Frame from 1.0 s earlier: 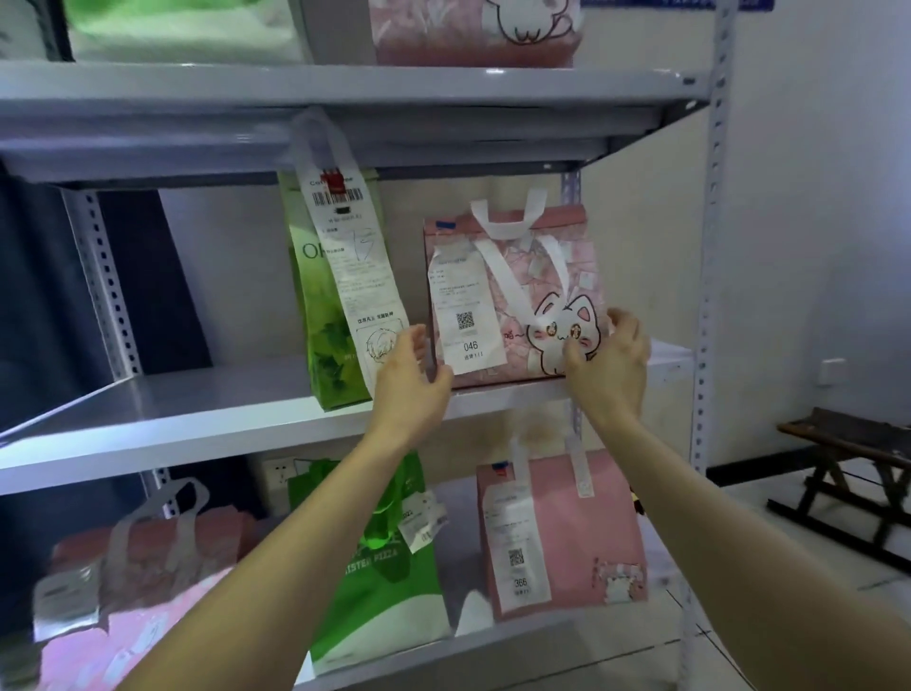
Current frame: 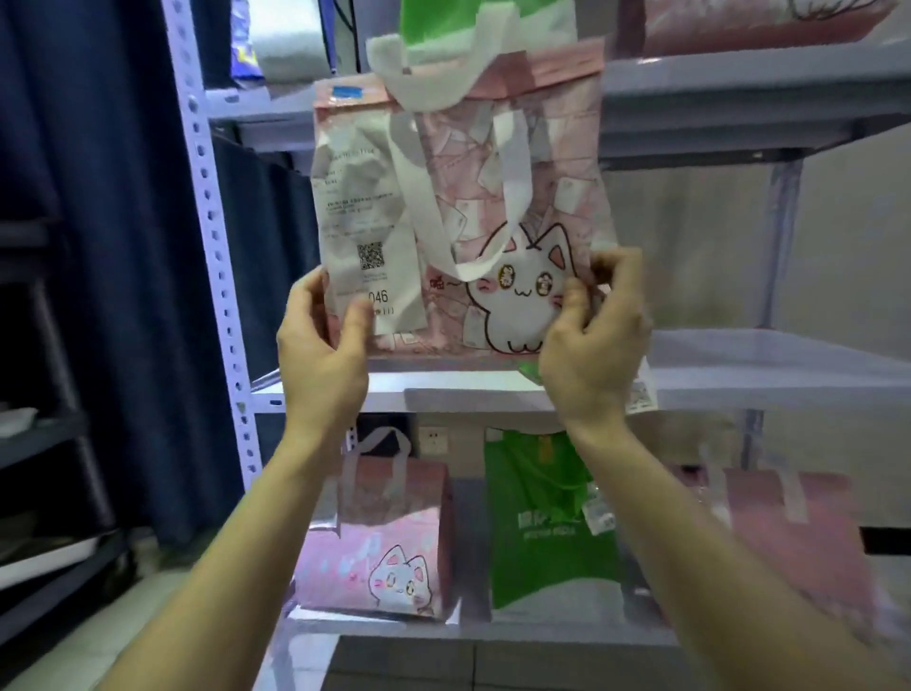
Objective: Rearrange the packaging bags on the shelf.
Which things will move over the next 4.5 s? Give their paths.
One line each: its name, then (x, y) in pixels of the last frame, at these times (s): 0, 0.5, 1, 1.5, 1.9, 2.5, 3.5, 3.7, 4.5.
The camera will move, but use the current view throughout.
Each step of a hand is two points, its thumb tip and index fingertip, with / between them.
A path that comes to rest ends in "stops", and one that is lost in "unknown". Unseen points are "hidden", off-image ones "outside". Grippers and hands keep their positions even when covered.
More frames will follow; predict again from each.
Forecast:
pink patterned bag with large white cat: (463, 214) (401, 304) (381, 298) (362, 303) stops
plain pink bag with white receipt: (776, 553) (776, 553) (776, 553) (776, 553) (759, 546) (804, 561) (778, 270) (747, 296) (765, 294)
left hand: (361, 295)/(339, 267) (302, 364)/(300, 338) (293, 381)/(265, 338) (493, 467)/(494, 434) (677, 562)/(657, 526) (723, 601)/(709, 555) (719, 297)/(692, 259) (682, 355)/(662, 298) (541, 352)/(501, 309)
right hand: (578, 278)/(584, 267) (444, 363)/(451, 337) (417, 367)/(431, 346) (625, 482)/(619, 471) (864, 582)/(889, 567) outside (895, 301)/(894, 285) (833, 347)/(839, 338) (577, 339)/(634, 303)

